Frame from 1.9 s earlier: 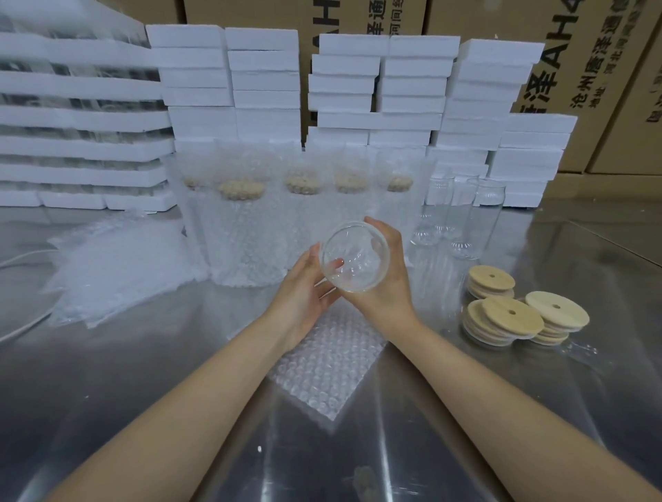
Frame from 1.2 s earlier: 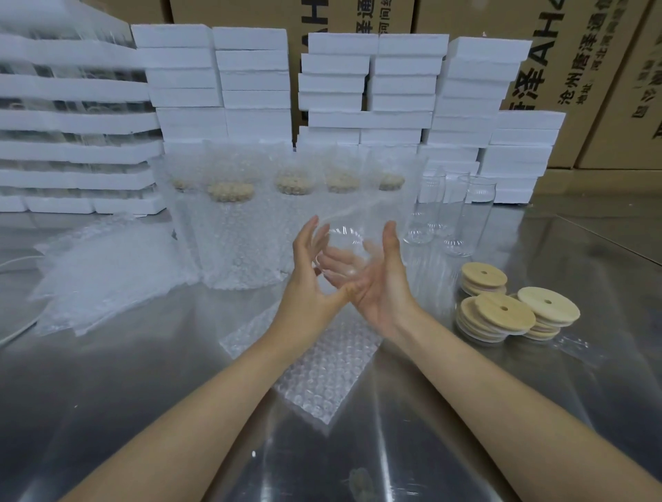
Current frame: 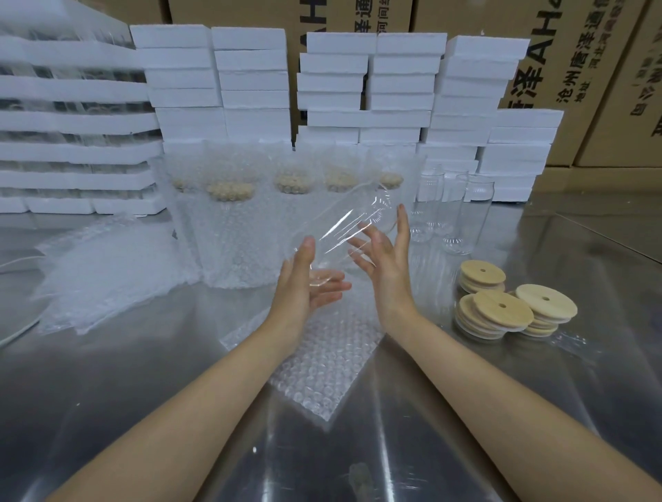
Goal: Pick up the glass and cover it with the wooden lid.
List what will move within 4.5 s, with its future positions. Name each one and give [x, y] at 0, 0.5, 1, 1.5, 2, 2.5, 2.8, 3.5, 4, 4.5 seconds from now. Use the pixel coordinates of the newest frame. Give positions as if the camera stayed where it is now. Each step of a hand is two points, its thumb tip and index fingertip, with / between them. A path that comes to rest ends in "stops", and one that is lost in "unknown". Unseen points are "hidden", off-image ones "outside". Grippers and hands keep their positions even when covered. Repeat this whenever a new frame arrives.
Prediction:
clear drinking glass: [343, 230] [345, 222] [356, 227] [343, 229] [345, 250] [341, 253] [341, 254] [347, 249] [348, 250] [361, 260]
round wooden lid: [482, 272] [482, 272] [482, 272] [482, 272] [482, 272] [488, 275] [492, 277] [397, 227] [401, 217] [374, 211]
left hand: [310, 235]/[320, 252] [296, 235]/[367, 279] [328, 236]/[334, 233] [332, 247]/[355, 258] [367, 276]/[339, 249] [360, 275]/[332, 248] [360, 277]/[333, 250] [366, 278]/[320, 233] [364, 279]/[321, 236] [372, 288]/[330, 235]
right hand: [371, 230]/[395, 204] [328, 252]/[368, 204] [327, 256]/[364, 206] [369, 216]/[356, 218] [369, 217]/[355, 221] [456, 284]/[459, 266] [444, 275]/[443, 266] [414, 221]/[399, 221] [415, 213]/[400, 211] [375, 219]/[373, 199]

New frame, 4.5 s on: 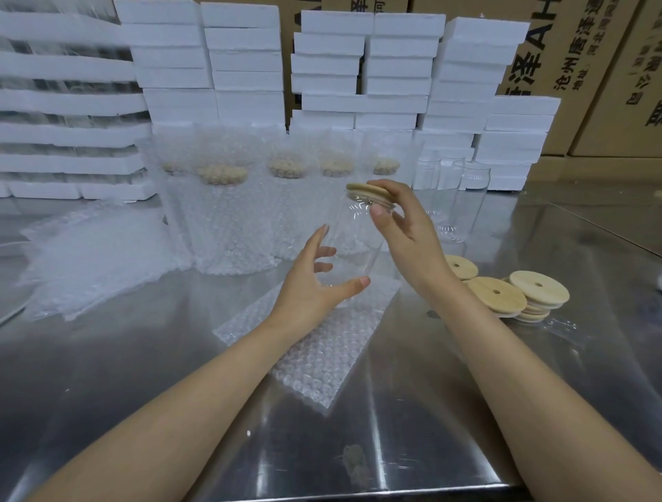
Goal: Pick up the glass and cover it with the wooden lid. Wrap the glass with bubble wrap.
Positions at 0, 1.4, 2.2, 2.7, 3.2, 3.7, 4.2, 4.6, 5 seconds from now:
clear drinking glass: [356, 246] [400, 229] [379, 227] [371, 230] [344, 247] [332, 268] [319, 255] [309, 245] [298, 234]
round wooden lid: [370, 193] [443, 191] [430, 208] [420, 211] [379, 236] [357, 239] [341, 229] [326, 220] [309, 210]
bubble wrap pouch: [316, 336] [255, 325] [297, 297] [249, 282] [246, 286] [254, 276] [323, 265] [310, 267] [295, 230]
left hand: [368, 274]/[325, 221] [381, 322]/[343, 305] [305, 237]/[312, 240] [355, 274]/[319, 211] [368, 276]/[334, 190] [334, 288]/[333, 210] [334, 283]/[327, 205] [319, 284]/[314, 204] [329, 262]/[280, 170]
right hand: [371, 204]/[369, 183] [408, 200]/[445, 187] [393, 200]/[428, 212] [385, 197]/[423, 213] [351, 221]/[383, 238] [340, 233]/[365, 260] [366, 221]/[366, 235] [343, 228]/[334, 241] [336, 234]/[344, 220]

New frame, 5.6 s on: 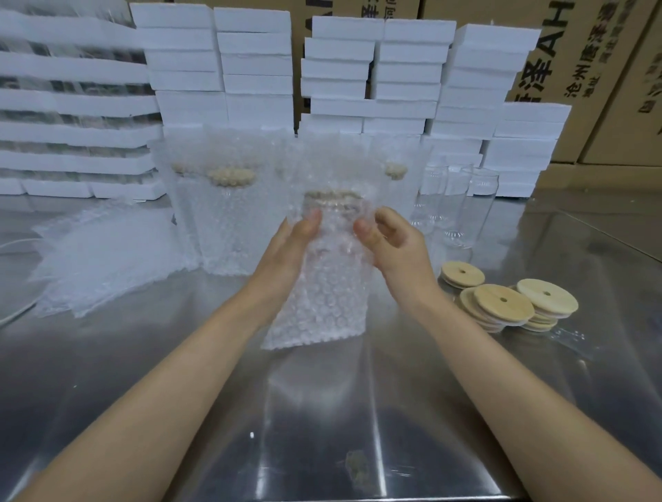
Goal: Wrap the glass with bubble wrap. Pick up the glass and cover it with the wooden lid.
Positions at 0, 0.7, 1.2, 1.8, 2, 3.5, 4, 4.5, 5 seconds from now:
clear drinking glass: [331, 259] [340, 263] [333, 264] [306, 254] [285, 236] stops
round wooden lid: [333, 199] [348, 206] [334, 204] [298, 194] [268, 178] [279, 188] stops
bubble wrap pouch: [329, 248] [340, 237] [335, 235] [314, 234] [291, 219] [280, 219] stops
left hand: [324, 207]/[333, 210] [340, 247]/[312, 213] [328, 233]/[322, 224] [303, 213]/[288, 186] [281, 194]/[258, 178] [319, 259]/[330, 254] [372, 278]/[369, 276] [397, 260]/[400, 262] [381, 248]/[387, 249]
right hand: [352, 222]/[355, 220] [374, 233]/[365, 219] [352, 238]/[359, 213] [363, 216]/[348, 218] [345, 256]/[340, 266] [349, 263]/[338, 255] [412, 182]/[398, 169] [370, 146]/[357, 141] [366, 118]/[365, 119]

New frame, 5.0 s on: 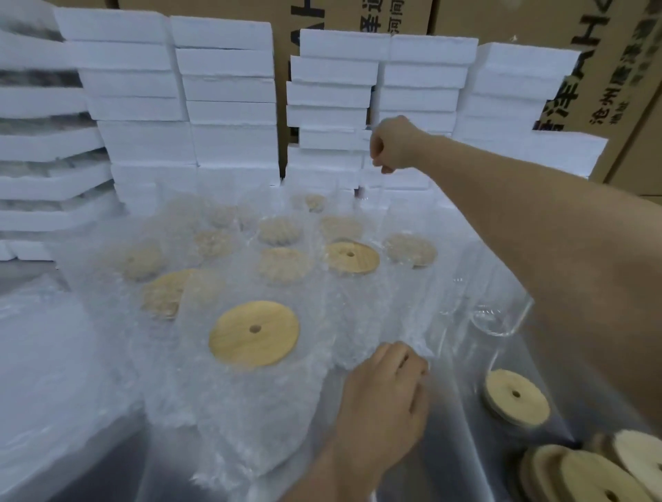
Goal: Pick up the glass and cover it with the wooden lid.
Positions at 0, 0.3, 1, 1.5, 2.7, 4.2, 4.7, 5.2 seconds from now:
clear drinking glass: [381, 186] [463, 61] [397, 381] [398, 385] [393, 351] [489, 389] [443, 446] [424, 408]
left hand: [415, 380]/[423, 376] [410, 371]/[412, 384] [419, 444]/[377, 403] [359, 413]/[426, 429] [324, 375]/[406, 447] [415, 469]/[387, 385] outside/[437, 434] [457, 478]/[360, 371]
right hand: [379, 164]/[377, 165] outside [465, 396]/[466, 363] [440, 378]/[375, 374] [381, 389]/[398, 333] [501, 487]/[522, 325] [466, 380]/[364, 393] [419, 412]/[468, 335]

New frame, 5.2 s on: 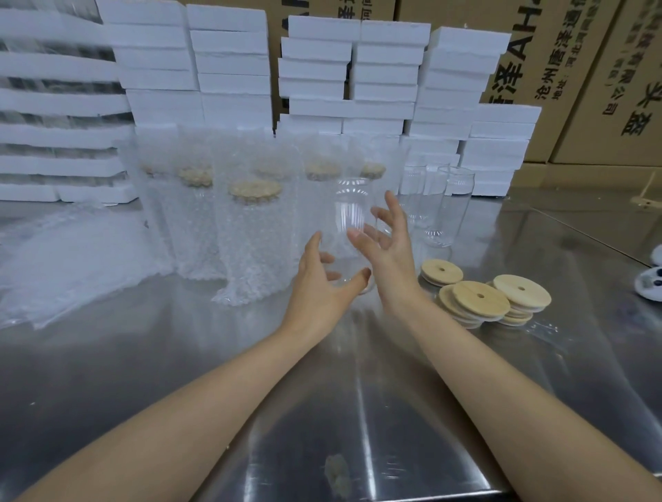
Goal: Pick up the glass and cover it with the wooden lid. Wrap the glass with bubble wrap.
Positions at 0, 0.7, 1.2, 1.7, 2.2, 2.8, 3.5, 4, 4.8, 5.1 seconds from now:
clear drinking glass: [355, 234] [349, 242] [342, 242] [332, 237] [335, 238] [339, 240] [361, 248] [358, 253] stops
round wooden lid: [442, 271] [408, 266] [388, 263] [389, 220] [406, 212] [392, 208] [384, 195] [363, 202] [355, 201] [354, 202]
left hand: [372, 268]/[319, 224] [367, 279]/[320, 232] [363, 279]/[314, 231] [354, 270]/[306, 230] [357, 274]/[309, 231] [360, 274]/[312, 229] [379, 296]/[334, 228] [369, 297]/[344, 254] [127, 275]/[131, 273] [122, 267]/[111, 262]
right hand: [349, 229]/[380, 190] [390, 275]/[398, 246] [378, 272]/[387, 264] [405, 206]/[389, 208] [414, 202]/[399, 201] [359, 223]/[407, 174] [373, 196]/[377, 184] [348, 219]/[356, 200] [344, 241]/[373, 189] [342, 242]/[369, 190]

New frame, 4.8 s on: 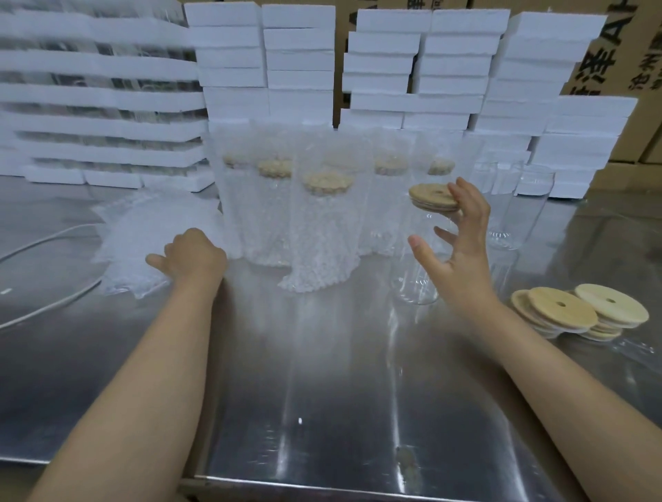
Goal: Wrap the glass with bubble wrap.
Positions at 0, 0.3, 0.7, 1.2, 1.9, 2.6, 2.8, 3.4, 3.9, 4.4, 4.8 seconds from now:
clear drinking glass: [426, 250] [424, 250] [422, 248] [441, 249] [542, 205] [490, 222] [483, 225] [479, 231] [454, 237] hidden hidden
round wooden lid: [434, 197] [433, 198] [431, 195] [475, 196] [615, 172] [548, 187] [547, 195] [533, 217] hidden hidden hidden
bubble wrap pouch: [155, 233] [153, 234] [156, 223] [363, 143] [386, 235] [394, 244] [381, 245] [393, 248] [400, 242] [412, 239] [409, 238]
left hand: [203, 257]/[206, 255] [199, 249]/[190, 244] [174, 213]/[183, 219] [403, 225]/[413, 202] [397, 277]/[404, 296] [416, 244]/[413, 264] [442, 254]/[425, 235] [460, 275]/[476, 202] [432, 272]/[434, 209] [420, 262]/[447, 205] [432, 269]/[455, 202]
right hand: [413, 237]/[448, 185] [410, 238]/[444, 186] [410, 236]/[443, 187] [431, 223]/[476, 186] [579, 175]/[625, 177] [513, 186]/[550, 191] [512, 190]/[551, 200] [503, 193]/[531, 226] [481, 188]/[471, 206] [484, 195]/[458, 214] [482, 204]/[455, 233]

